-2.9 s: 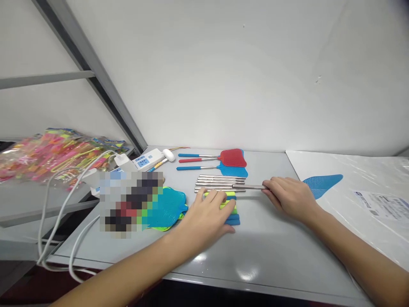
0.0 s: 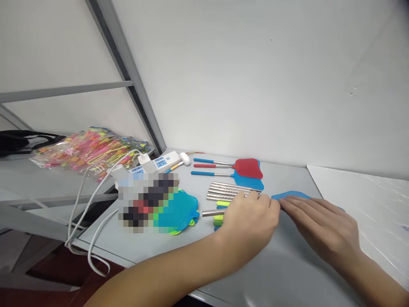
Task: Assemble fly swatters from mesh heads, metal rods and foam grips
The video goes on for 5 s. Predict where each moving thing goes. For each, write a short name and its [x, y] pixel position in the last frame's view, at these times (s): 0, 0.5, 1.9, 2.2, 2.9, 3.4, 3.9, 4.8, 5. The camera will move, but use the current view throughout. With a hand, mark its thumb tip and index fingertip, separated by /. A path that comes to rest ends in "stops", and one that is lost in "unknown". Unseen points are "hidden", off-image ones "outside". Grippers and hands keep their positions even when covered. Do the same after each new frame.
blue mesh swatter head: [291, 197] [313, 184] [172, 215] [168, 215] [173, 212] stops
metal rod: [233, 210] [256, 208] [147, 241] [147, 241] [158, 230] [155, 232] [223, 199] [255, 231] [250, 230]
left hand: [265, 213]/[269, 215] [255, 215]/[258, 234] [154, 236]/[154, 252] [152, 238]/[154, 256] [164, 238]/[155, 248] [162, 234]/[150, 251] [214, 150]/[210, 166] [281, 200]/[294, 206] [272, 187]/[289, 201]
right hand: [293, 212]/[278, 206] [312, 195]/[304, 194] [181, 244]/[184, 200] [175, 236]/[180, 200] [181, 233]/[195, 214] [188, 230]/[194, 209] [247, 205]/[243, 203] [264, 227]/[258, 231] [264, 227]/[258, 228]

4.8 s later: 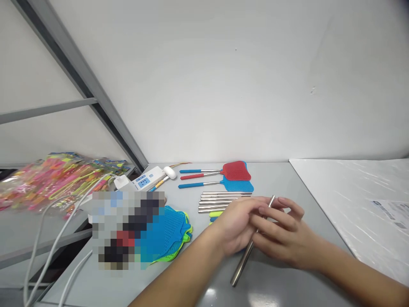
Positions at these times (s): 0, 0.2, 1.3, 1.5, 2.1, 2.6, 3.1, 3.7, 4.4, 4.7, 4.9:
metal rod: [252, 241] [247, 242] [225, 193] [227, 194] [228, 191] [223, 195] hidden hidden hidden hidden hidden
red mesh swatter head: [236, 171] [236, 171] [236, 171] [236, 171] [236, 171] [236, 171] [241, 167] [325, 186] [323, 185] [327, 174] [317, 177]
metal rod: [212, 174] [212, 174] [212, 174] [212, 174] [212, 174] [212, 174] [211, 176] [276, 195] [282, 199] [285, 198] [277, 193]
red foam grip: [192, 177] [192, 177] [192, 177] [192, 177] [192, 177] [192, 177] [192, 177] [254, 198] [257, 203] [261, 206] [255, 200]
left hand: [271, 203]/[284, 208] [261, 192]/[279, 202] [238, 200]/[230, 194] [248, 207]/[235, 195] [257, 213]/[244, 189] [262, 216]/[240, 192] [264, 212]/[237, 190] [260, 199]/[245, 203] [263, 205]/[252, 213] [266, 204]/[252, 223] [258, 201]/[248, 208]
right hand: [260, 234]/[255, 240] [260, 235]/[254, 237] [251, 191]/[245, 193] [254, 192]/[248, 194] [253, 196]/[247, 197] [247, 183]/[242, 185] [209, 174]/[211, 176] [274, 201]/[269, 197] [276, 201]/[274, 204] [277, 199]/[269, 196] [272, 194]/[269, 197]

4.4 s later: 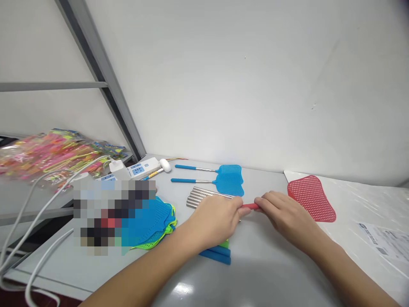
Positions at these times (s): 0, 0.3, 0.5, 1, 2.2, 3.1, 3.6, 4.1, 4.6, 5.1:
red mesh swatter head: [311, 199] [316, 188] [306, 190] [306, 202] [361, 246] [327, 214] [326, 201] [295, 186] [293, 190] [293, 191]
metal rod: [268, 206] [270, 205] [265, 200] [258, 205] [271, 253] [261, 197] [261, 197] [259, 241] [258, 241] [255, 239]
red foam grip: [244, 206] [246, 209] [242, 203] [236, 206] [216, 276] [217, 260] [218, 252] [218, 252] [229, 256] [225, 250]
left hand: [248, 208]/[236, 215] [250, 206]/[234, 224] [245, 204]/[235, 210] [235, 208]/[230, 212] [214, 274]/[228, 261] [241, 258]/[239, 216] [210, 186]/[222, 186] [242, 263]/[249, 219] [239, 267]/[246, 216] [235, 258]/[236, 233]
right hand: [262, 207]/[260, 210] [263, 205]/[256, 201] [260, 200]/[256, 202] [254, 204]/[259, 214] [277, 255]/[284, 255] [262, 202]/[264, 202] [268, 199]/[264, 197] [252, 236]/[265, 231] [249, 238]/[264, 231] [247, 233]/[260, 229]

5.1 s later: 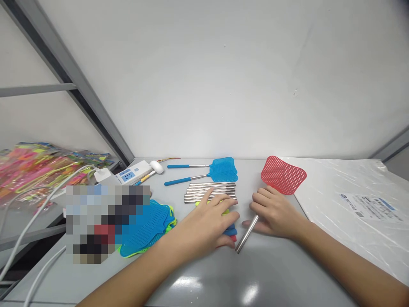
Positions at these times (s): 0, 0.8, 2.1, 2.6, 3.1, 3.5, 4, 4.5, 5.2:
red mesh swatter head: [283, 176] [262, 190] [278, 181] [276, 157] [223, 214] [280, 305] hidden outside [248, 278]
metal rod: [253, 224] [247, 256] [250, 230] [301, 245] outside hidden outside outside [279, 259]
red foam grip: [227, 240] [226, 240] [224, 240] [210, 255] stops
left hand: [236, 245]/[236, 223] [232, 244]/[225, 228] [237, 247]/[228, 233] [226, 210]/[239, 195] [227, 286]/[247, 292] unknown
right hand: [246, 221]/[257, 215] [241, 231]/[241, 235] [248, 213]/[246, 215] [279, 206]/[267, 196] outside unknown

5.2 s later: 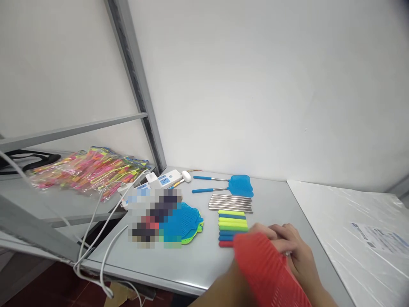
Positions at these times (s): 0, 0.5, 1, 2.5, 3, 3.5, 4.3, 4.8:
red mesh swatter head: [267, 271] [231, 228] [230, 228] [215, 266] outside [193, 204] [191, 216] [179, 213]
metal rod: [293, 255] [286, 221] [277, 210] [290, 228] [306, 197] [270, 216] [261, 216] [270, 209]
left hand: [279, 245]/[274, 234] [210, 227]/[236, 239] [232, 211]/[236, 218] [246, 269]/[235, 267] outside/[213, 304] [178, 226]/[191, 202] [212, 226]/[208, 207] [227, 206]/[225, 194]
right hand: [278, 240]/[269, 233] [282, 219]/[275, 209] [258, 215]/[257, 219] [264, 236]/[262, 244] [276, 210]/[276, 206] [246, 227]/[250, 229] [247, 223]/[244, 222] [250, 215]/[263, 222]

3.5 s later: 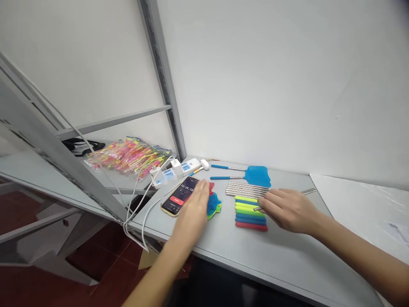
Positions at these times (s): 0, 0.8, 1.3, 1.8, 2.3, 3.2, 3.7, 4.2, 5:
red mesh swatter head: [210, 188] [208, 199] [198, 194] [205, 196] [205, 196] [205, 196] [205, 196] [205, 196] [209, 193]
metal rod: [286, 200] [277, 201] [287, 195] [293, 193] [273, 180] [255, 179] [253, 179] hidden hidden
blue fly swatter with blue grip: [240, 178] [240, 178] [240, 178] [240, 178] [240, 178] [240, 178] [240, 178] [239, 178] [270, 166]
left hand: [199, 202]/[210, 183] [228, 207]/[224, 191] [243, 190]/[241, 180] [268, 191]/[280, 179] [261, 181]/[260, 183] [242, 178]/[247, 178] [251, 184]/[251, 179] [245, 187]/[244, 186] [221, 212]/[219, 193]
right hand: [261, 208]/[265, 210] [262, 207]/[258, 206] [266, 200]/[278, 207] [280, 207]/[283, 213] [301, 180]/[285, 183] [269, 184]/[262, 182] [267, 188]/[263, 182] [244, 173]/[242, 174] [257, 165]/[258, 169]

